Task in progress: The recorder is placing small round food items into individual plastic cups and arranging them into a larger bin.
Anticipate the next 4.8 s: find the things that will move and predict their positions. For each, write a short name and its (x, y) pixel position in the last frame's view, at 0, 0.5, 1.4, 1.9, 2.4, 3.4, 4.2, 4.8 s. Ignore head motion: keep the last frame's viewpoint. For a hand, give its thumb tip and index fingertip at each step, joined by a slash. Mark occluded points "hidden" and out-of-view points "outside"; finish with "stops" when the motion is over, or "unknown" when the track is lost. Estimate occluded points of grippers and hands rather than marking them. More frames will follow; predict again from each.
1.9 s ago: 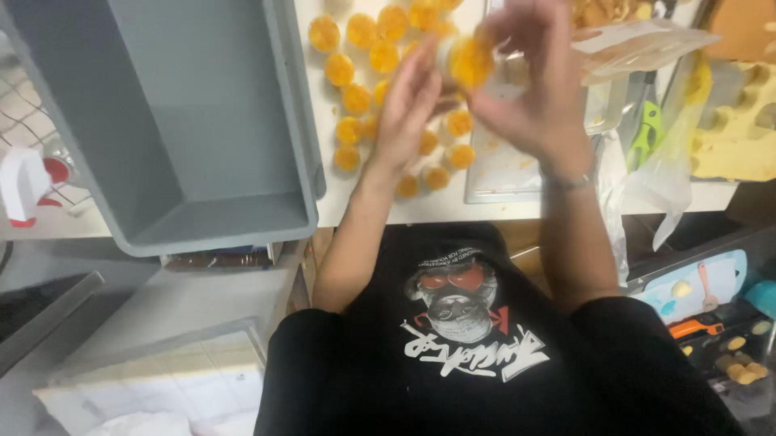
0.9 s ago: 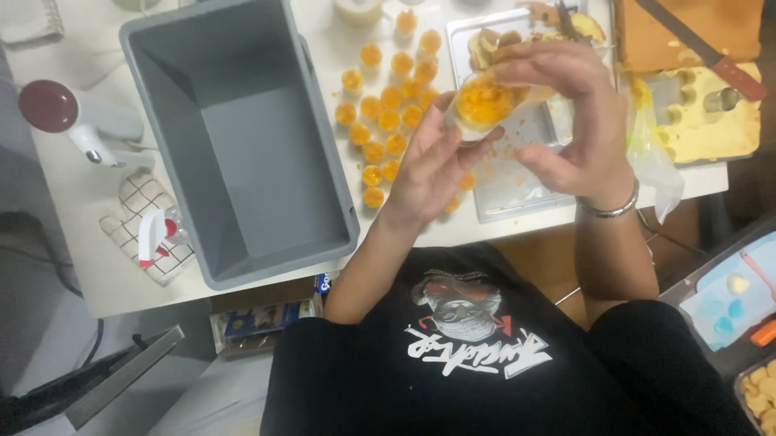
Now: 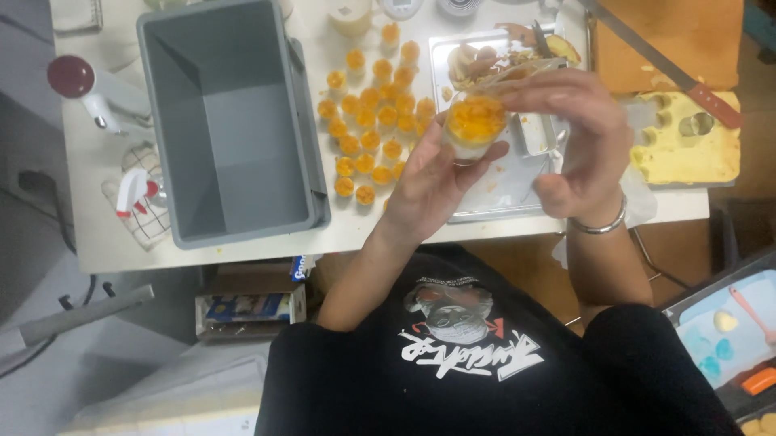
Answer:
dessert cup with orange topping: (473, 126) (487, 116) outside outside (219, 20) (271, 8) stops
left hand: (443, 149)/(467, 108) (449, 141)/(487, 105) (297, 16)/outside (242, 7)/outside (238, 32)/(212, 13) (239, 9)/outside (349, 28)/(351, 5) (368, 4)/(362, 3)
right hand: (526, 175)/(541, 99) (602, 154)/(571, 54) outside (215, 0)/outside unknown

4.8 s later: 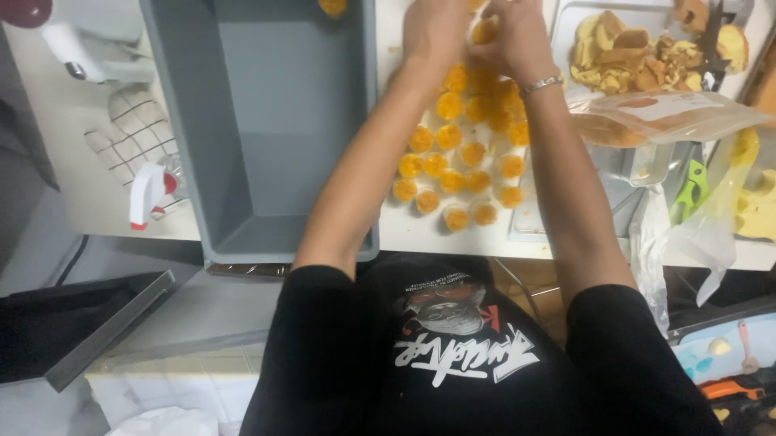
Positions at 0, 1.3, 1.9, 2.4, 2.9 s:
left hand: (463, 15)/(455, 10) (310, 57)/outside (320, 45)/(308, 17) (284, 30)/(266, 7) (285, 40)/(266, 9)
right hand: (476, 47)/(489, 18) (327, 107)/(319, 80) (335, 96)/(312, 62) (521, 201)/(522, 198) (522, 169)/(521, 161)

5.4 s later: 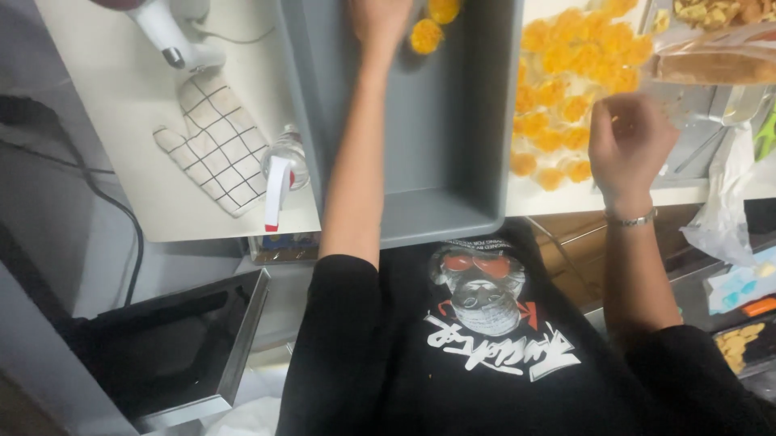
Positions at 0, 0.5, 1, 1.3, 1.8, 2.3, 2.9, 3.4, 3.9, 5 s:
dessert cup with orange topping: (443, 8) (443, 8) (443, 8) (443, 8) (443, 8) (443, 8) (443, 8) (443, 8) (443, 8) outside
dessert cup with orange topping: (424, 36) (424, 36) (424, 36) (416, 21) (409, 15) (417, 19) stops
right hand: (601, 105)/(604, 111) (593, 138)/(595, 141) (599, 152)/(602, 153) (602, 155)/(605, 156) (603, 157)/(605, 158) (606, 159)/(608, 160) (603, 158)/(605, 161) (604, 159)/(608, 158) (547, 101)/(555, 97) outside

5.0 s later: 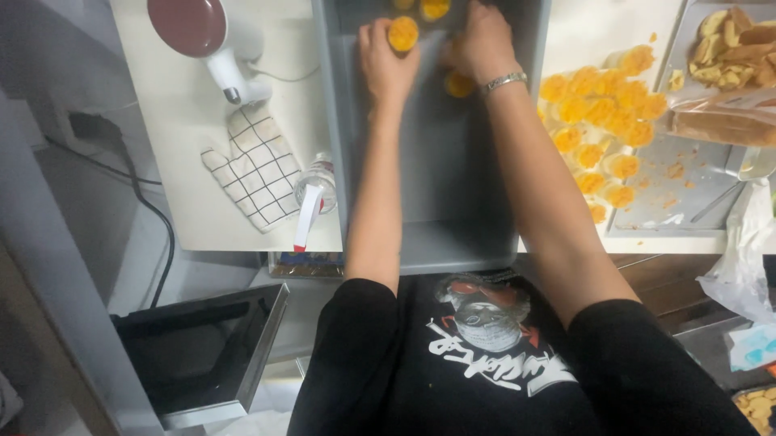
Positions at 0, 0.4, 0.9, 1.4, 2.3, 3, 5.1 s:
dessert cup with orange topping: (403, 34) (405, 24) (413, 21) stops
dessert cup with orange topping: (453, 51) (435, 26) (445, 19) stops
dessert cup with orange topping: (458, 84) (458, 84) (458, 84) (424, 78) (411, 72) (400, 71) (413, 43)
dessert cup with orange topping: hidden hidden hidden hidden hidden (556, 67) (443, 49)
left hand: (414, 43)/(390, 19) (412, 36)/outside (432, 115)/(416, 70) (432, 88)/(411, 64) (416, 85)/(395, 66) (410, 81)/(385, 59) (584, 119)/(589, 97)
right hand: (445, 47)/(467, 4) (429, 37)/(452, 6) (584, 44)/(602, 31) (547, 112)/(542, 80) (553, 91)/(548, 92) (545, 93)/(583, 67) (481, 27)/(478, 17)

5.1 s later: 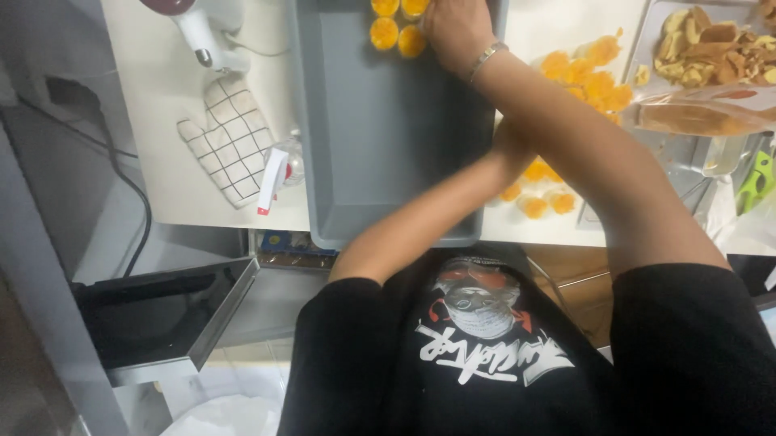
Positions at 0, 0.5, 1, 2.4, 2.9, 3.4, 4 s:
dessert cup with orange topping: hidden hidden (334, 27) hidden hidden (323, 38) (323, 38)
left hand: (538, 112)/(543, 91) (345, 64)/(349, 49) (324, 34)/outside (335, 63)/(324, 50) (334, 23)/(323, 6) (520, 88)/(532, 76) (550, 102)/(549, 67)
right hand: (440, 20)/(437, 10) (535, 36)/(566, 17) (539, 58)/(550, 55) (342, 43)/(343, 36) unknown

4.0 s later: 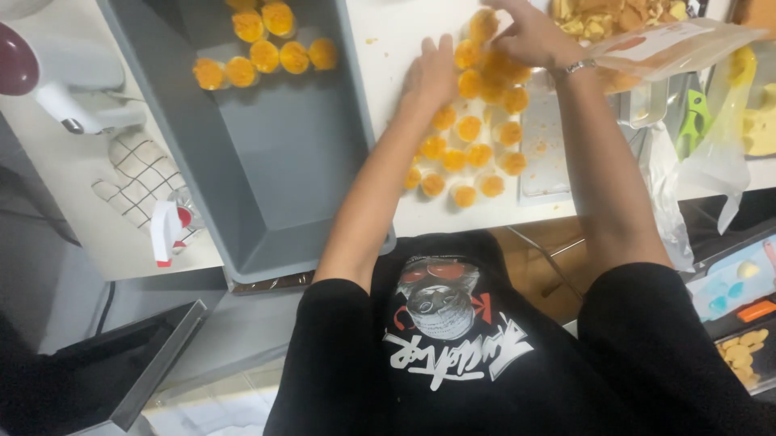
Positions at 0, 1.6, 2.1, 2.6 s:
dessert cup with orange topping: (468, 53) (461, 52) (391, 85) (302, 125)
dessert cup with orange topping: (483, 24) (475, 23) (414, 31) (323, 43)
left hand: (455, 85)/(445, 51) (449, 69)/(459, 31) (454, 54)/(464, 42) (315, 140)/(290, 111)
right hand: (500, 46)/(488, 6) (483, 35)/(478, 25) (546, 2)/outside (341, 74)/(341, 49)

